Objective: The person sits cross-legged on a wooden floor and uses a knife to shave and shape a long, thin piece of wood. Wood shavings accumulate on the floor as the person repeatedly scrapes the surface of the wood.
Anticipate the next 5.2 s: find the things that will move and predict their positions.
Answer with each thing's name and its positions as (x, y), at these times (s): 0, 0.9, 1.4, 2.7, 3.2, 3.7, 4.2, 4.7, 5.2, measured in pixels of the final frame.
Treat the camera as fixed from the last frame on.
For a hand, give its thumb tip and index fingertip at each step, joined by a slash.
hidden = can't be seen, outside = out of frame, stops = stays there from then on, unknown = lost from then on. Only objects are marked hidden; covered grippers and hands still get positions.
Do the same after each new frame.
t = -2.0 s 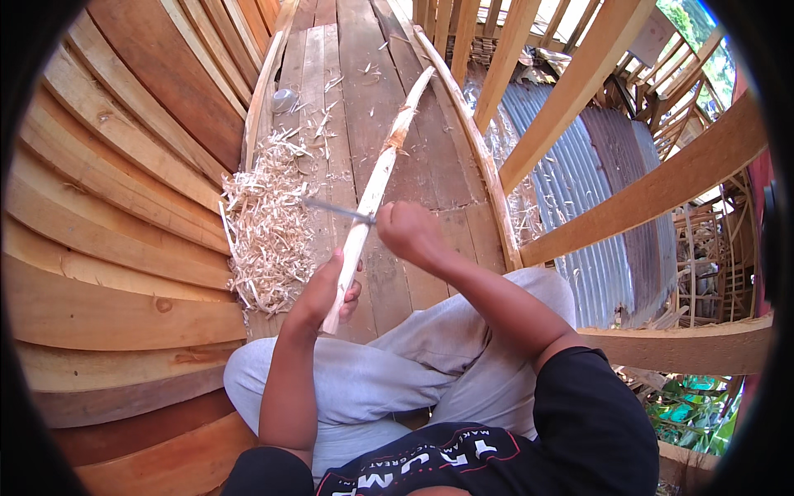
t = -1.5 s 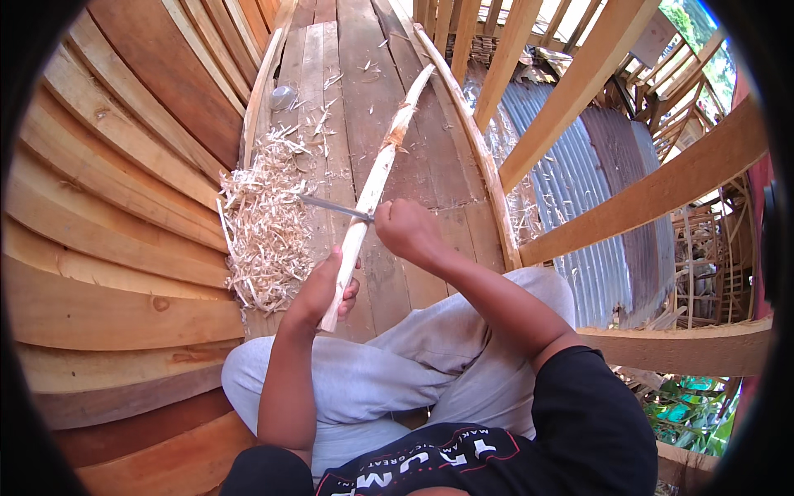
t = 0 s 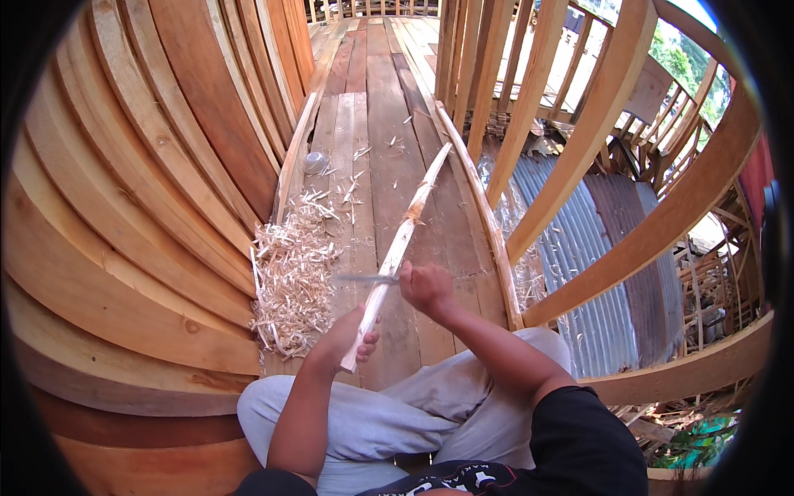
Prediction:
knife with dark handle: (378, 279) (379, 267) (386, 256) (386, 256) (387, 256) (404, 265) (390, 248) stops
right hand: (405, 266)/(415, 284) (406, 260)/(414, 282) (418, 247)/(422, 268) (394, 257)/(407, 287) (394, 255)/(416, 278) (400, 256)/(423, 277) (400, 251)/(417, 279) (393, 260)/(409, 270) (397, 246)/(398, 274)

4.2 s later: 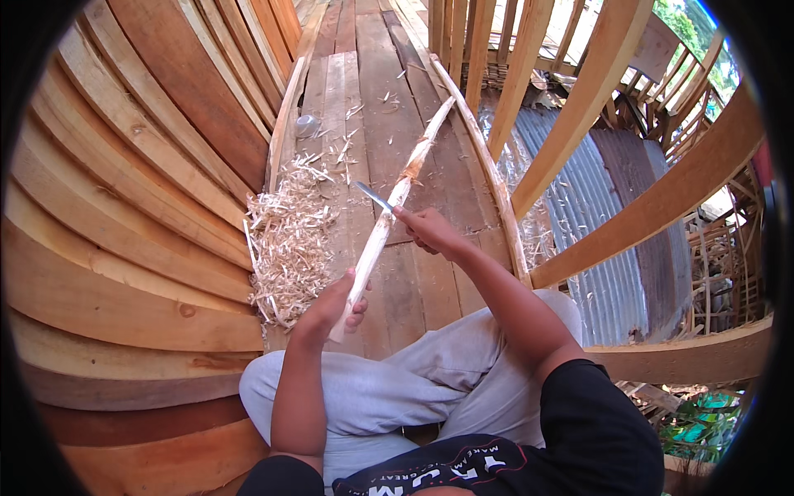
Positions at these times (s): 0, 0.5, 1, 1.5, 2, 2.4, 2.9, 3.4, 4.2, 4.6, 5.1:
knife with dark handle: (388, 207) (391, 208) (387, 206) (393, 205) (394, 201) (409, 210) (400, 194) (410, 193) (396, 179) (388, 210) (387, 220)
left hand: (351, 269)/(369, 291) (353, 268)/(372, 289) (352, 268)/(371, 291) (352, 267)/(369, 290) (355, 267)/(373, 291) (355, 269)/(371, 293) (355, 269)/(373, 293) (355, 270)/(373, 294) (357, 267)/(375, 290) (352, 259)/(373, 280) (348, 260)/(379, 273)
right hand: (398, 210)/(419, 238) (390, 219)/(410, 229) (395, 205)/(399, 234) (391, 210)/(414, 236) (398, 203)/(413, 230) (406, 198)/(425, 225) (402, 201)/(423, 218) (415, 194)/(434, 219) (410, 187)/(409, 202) (410, 220)/(416, 217) (398, 235)/(408, 237)

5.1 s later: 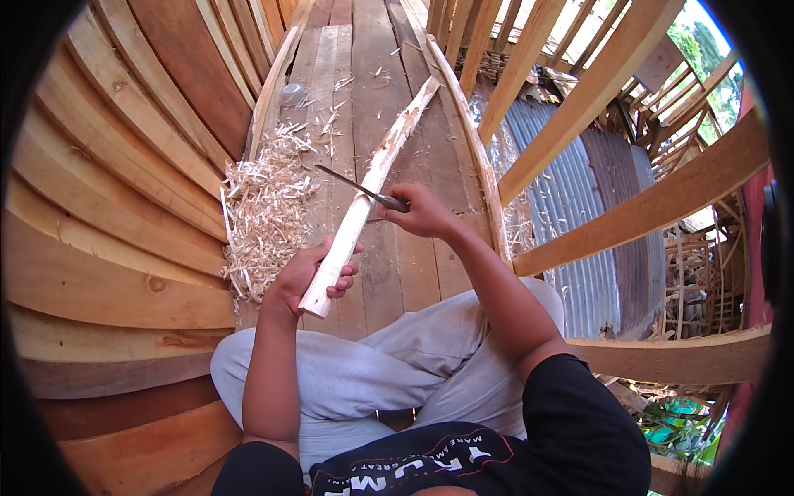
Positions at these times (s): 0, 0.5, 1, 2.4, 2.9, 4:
knife with dark handle: (371, 195) (356, 225) (369, 218) (354, 227) (345, 232) (352, 214)
left hand: (329, 234)/(360, 249) (336, 244)/(357, 260) (353, 265)/(357, 273) (333, 241)/(354, 267) (334, 245)/(355, 271) (333, 240)/(353, 260)
right hand: (381, 211)/(392, 214) (377, 213)/(392, 236) (393, 211)/(400, 228) (384, 212)/(397, 231) (378, 207)/(392, 231) (378, 205)/(393, 227)

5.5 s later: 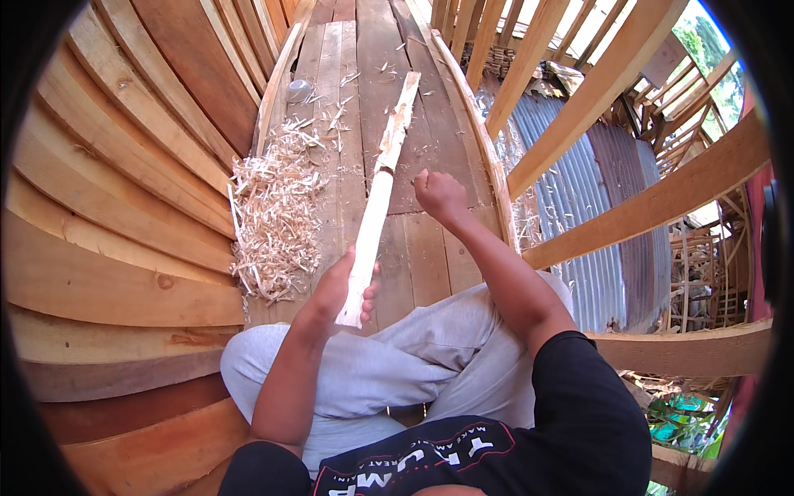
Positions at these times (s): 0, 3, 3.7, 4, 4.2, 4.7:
long pale wooden stick: (378, 198) (365, 205) (370, 195) (362, 190) (378, 180) (408, 172)
knife with dark handle: (402, 179) (420, 222) (420, 222) (415, 214) (424, 205) (469, 166)
left hand: (352, 247)/(374, 273) (349, 228)/(374, 251) (360, 233)/(376, 244) (345, 235)/(362, 246) (358, 228)/(372, 237) (398, 218)/(411, 233)
right hand: (415, 176)/(423, 198) outside (447, 172)/(451, 161) (420, 233)/(432, 227) (436, 222)/(437, 219) (458, 167)/(464, 168)

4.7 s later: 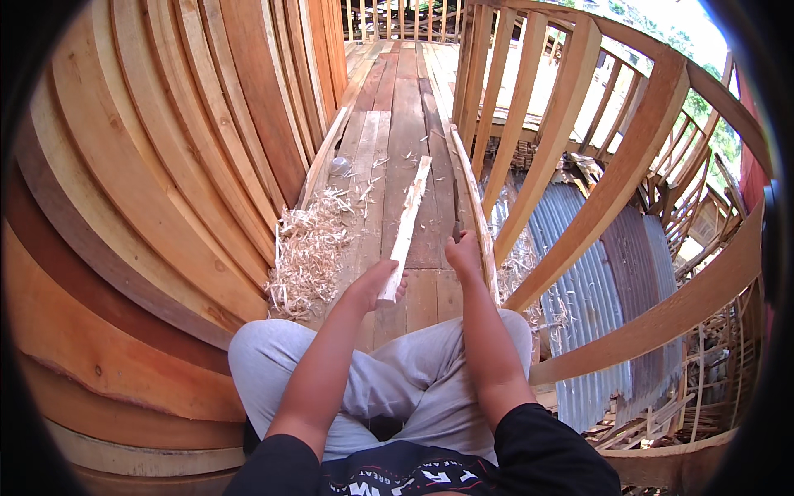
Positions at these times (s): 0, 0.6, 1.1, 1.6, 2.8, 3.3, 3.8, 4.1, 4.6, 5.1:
long pale wooden stick: (406, 229) (378, 229) (380, 234) (382, 242) stops
knife with dark handle: (457, 232) (391, 231) (385, 242) (385, 251) (384, 244) stops
left hand: (396, 262)/(405, 274) (364, 266)/(371, 275) (367, 272)/(372, 279) (351, 268)/(365, 286) (358, 271)/(366, 292) stops
right hand: (450, 234)/(456, 236) (399, 247)/(403, 243) (393, 259)/(397, 259) (402, 245)/(408, 266) (404, 240)/(412, 259) (406, 240)/(412, 259) (408, 241)/(412, 258) (401, 245)/(405, 262) (404, 243)/(407, 260) (406, 240)/(410, 255)

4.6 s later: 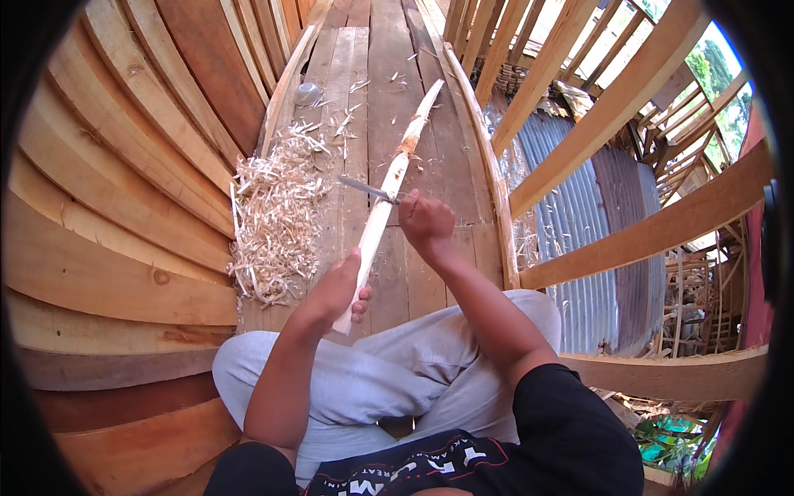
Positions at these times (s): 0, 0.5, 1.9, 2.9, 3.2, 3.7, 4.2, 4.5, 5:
knife with dark handle: (383, 196) (384, 196) (378, 196) (382, 188) (412, 170) (390, 172) (384, 179) stops
right hand: (409, 197)/(413, 219) (411, 193)/(415, 210) (410, 190)/(416, 211) (411, 187)/(417, 202) (424, 175)/(426, 197) (411, 185)/(405, 193) (390, 187)/(413, 213) (392, 181)/(416, 216) (387, 194)/(409, 216)

